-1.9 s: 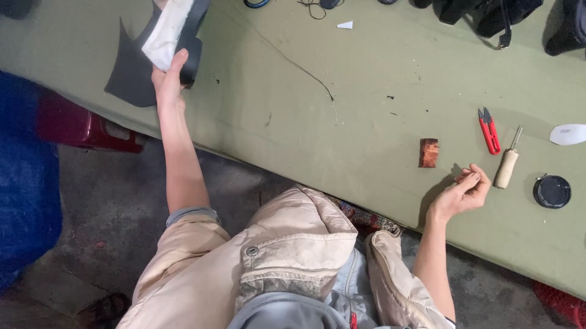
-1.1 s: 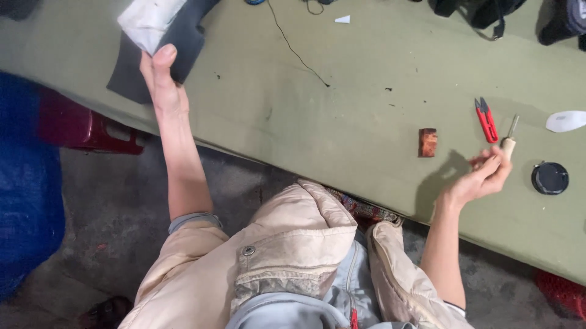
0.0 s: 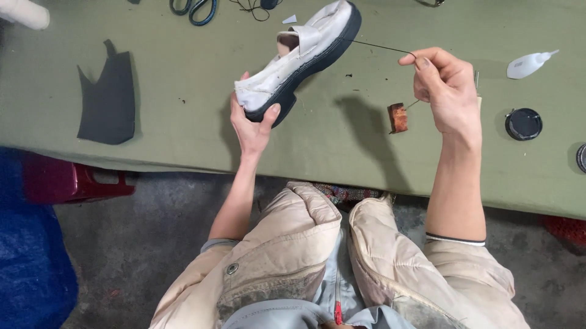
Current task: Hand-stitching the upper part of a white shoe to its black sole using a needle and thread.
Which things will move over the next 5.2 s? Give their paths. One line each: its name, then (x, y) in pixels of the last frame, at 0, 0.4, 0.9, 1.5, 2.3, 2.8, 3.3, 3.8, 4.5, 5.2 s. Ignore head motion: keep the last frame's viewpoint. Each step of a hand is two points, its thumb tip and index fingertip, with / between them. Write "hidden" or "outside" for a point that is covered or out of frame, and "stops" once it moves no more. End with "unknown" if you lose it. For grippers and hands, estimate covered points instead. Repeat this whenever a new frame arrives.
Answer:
white shoe with black sole: (299, 57) (302, 74) (306, 79) (312, 86) (323, 73) (327, 77) (344, 48) (341, 87) stops
black stitching thread: (403, 51) (394, 55) (413, 53) (403, 82) (403, 82) (403, 82) (379, 37) (388, 70) hidden hidden
left hand: (276, 106)/(246, 78) (290, 112)/(258, 89) (296, 124)/(264, 100) (301, 132)/(271, 100) (331, 131)/(297, 100) (334, 85)/(324, 52) (325, 72)/(322, 34) (331, 111)/(314, 95) (332, 107)/(316, 97) (333, 111)/(309, 87)
right hand: (419, 57)/(404, 64) (413, 59)/(400, 62) (438, 57)/(423, 60) (458, 64)/(475, 38) (312, 113)/(333, 97) (338, 113)/(337, 104) (399, 78)/(382, 58) (376, 103)/(369, 99) (372, 95)/(379, 79) (354, 66)/(343, 62)

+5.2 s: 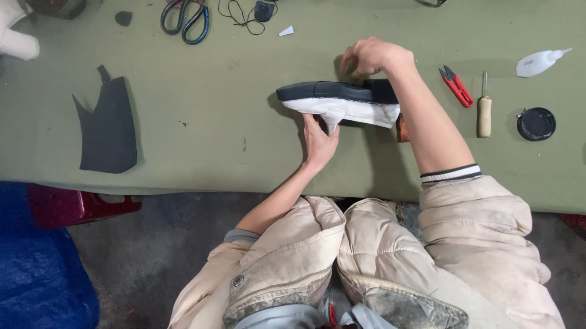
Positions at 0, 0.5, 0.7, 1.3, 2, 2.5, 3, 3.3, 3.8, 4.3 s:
white shoe with black sole: (341, 100) (342, 99) (339, 100) (341, 102) (343, 100) (344, 101) (342, 100) (341, 101) (344, 86) (347, 81)
black stitching thread: hidden hidden hidden (318, 79) (337, 29) (282, 52) stops
left hand: (337, 125)/(310, 102) (336, 124)/(312, 101) (336, 124)/(312, 102) (335, 124)/(312, 104) (332, 123)/(312, 102) (336, 123)/(313, 102) (334, 123)/(313, 104) (333, 123)/(312, 102) (340, 107)/(322, 96) (340, 105)/(325, 96)
right hand: (356, 79)/(344, 74) (348, 45)/(340, 49) (332, 67)/(320, 68) (325, 75)/(324, 81) (346, 33)/(350, 26) (285, 35)/(343, 30) (299, 232)/(278, 212) (513, 160)/(507, 98) (486, 104)/(494, 96) (484, 119)/(495, 113)

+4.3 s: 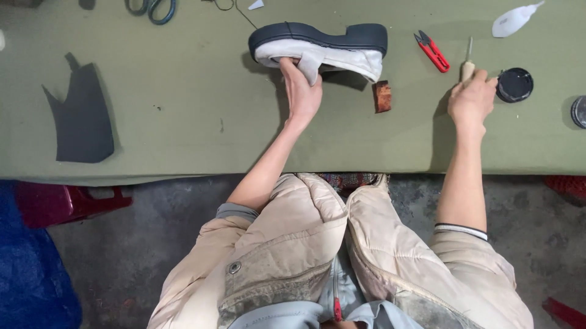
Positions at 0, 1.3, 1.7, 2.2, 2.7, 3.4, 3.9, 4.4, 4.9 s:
white shoe with black sole: (320, 50) (325, 50) (329, 55) (331, 70) (331, 65) (325, 60) (309, 57) stops
wooden-handled stitching awl: (468, 69) (330, 85) (331, 90) (322, 83) (347, 67) (369, 92) (331, 77) (344, 75) (346, 63)
orange-brown wax block: (382, 97) (382, 97) (382, 97) (382, 97) hidden hidden (384, 108) stops
left hand: (315, 76)/(298, 67) (323, 92)/(306, 69) (283, 65)/(267, 42) (281, 62)/(271, 54) (322, 60)/(294, 62) (307, 51)/(310, 37) (298, 43)/(296, 21) (289, 34)/(289, 27) (275, 32)/(282, 38)
right hand: (463, 84)/(474, 76) (333, 86)/(331, 80) (331, 88)/(331, 81) (326, 78)/(326, 82) (359, 78)/(360, 72) (356, 91)/(356, 66) (334, 82)/(332, 65) (337, 79)/(336, 65) (340, 71)/(330, 59)

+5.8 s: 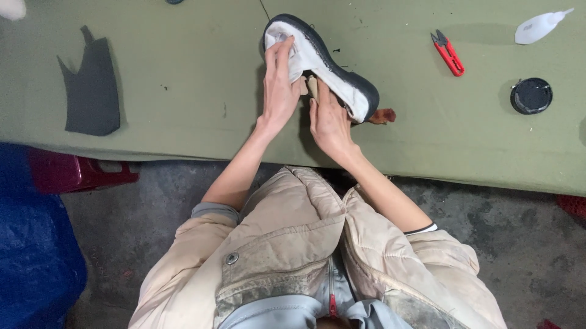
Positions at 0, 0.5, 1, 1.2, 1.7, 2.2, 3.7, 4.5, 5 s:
white shoe with black sole: (322, 68) (325, 73) (328, 75) (328, 75) (327, 73) (327, 69) (330, 61) (329, 58) (328, 56)
wooden-handled stitching awl: (312, 87) (315, 92) (324, 99) (324, 99) (319, 98) (317, 92) (325, 89) (325, 86) (321, 83)
left hand: (293, 74)/(291, 39) (294, 90)/(280, 52) (317, 100)/(293, 66) (314, 101)/(294, 67) (308, 100)/(290, 55) (306, 96)/(286, 46) (308, 97)/(286, 52) (311, 93)/(283, 55) (308, 90)/(281, 57)
right hand: (315, 101)/(318, 72) (316, 100)/(313, 80) (325, 109)/(327, 89) (323, 109)/(327, 92) (316, 105)/(323, 93) (317, 101)/(320, 84) (319, 94)/(319, 76) (320, 92)/(319, 71) (319, 90)/(316, 83)

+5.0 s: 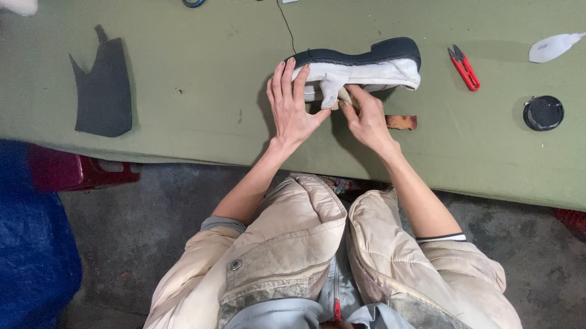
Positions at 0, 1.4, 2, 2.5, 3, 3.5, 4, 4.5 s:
right hand: (343, 102)/(340, 95) (351, 108)/(351, 114) (351, 106)/(349, 110) (352, 107)/(352, 111) (347, 103)/(344, 103) (345, 104)/(350, 100) (337, 101)/(336, 91) (348, 104)/(351, 96)

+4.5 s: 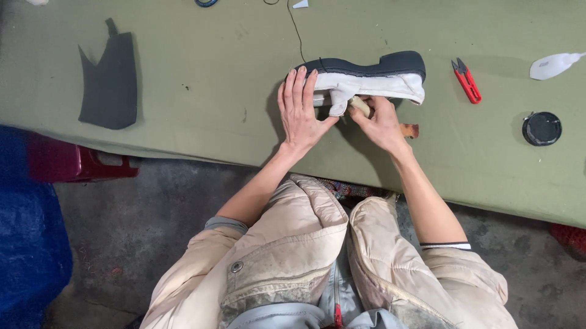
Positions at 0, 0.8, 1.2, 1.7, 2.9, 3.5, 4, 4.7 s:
wooden-handled stitching awl: (360, 106) (360, 106) (358, 104) (360, 105) (351, 99) stops
left hand: (335, 111)/(315, 73) (334, 111)/(313, 73) (334, 112)/(313, 72) (335, 110)/(312, 69) (336, 107)/(310, 64) (337, 107)/(309, 65) (333, 106)/(311, 65) (331, 105)/(307, 62)
right hand: (353, 111)/(357, 103) (353, 112)/(357, 105) (349, 108)/(353, 102) (353, 111)/(358, 102) (343, 101)/(348, 96) stops

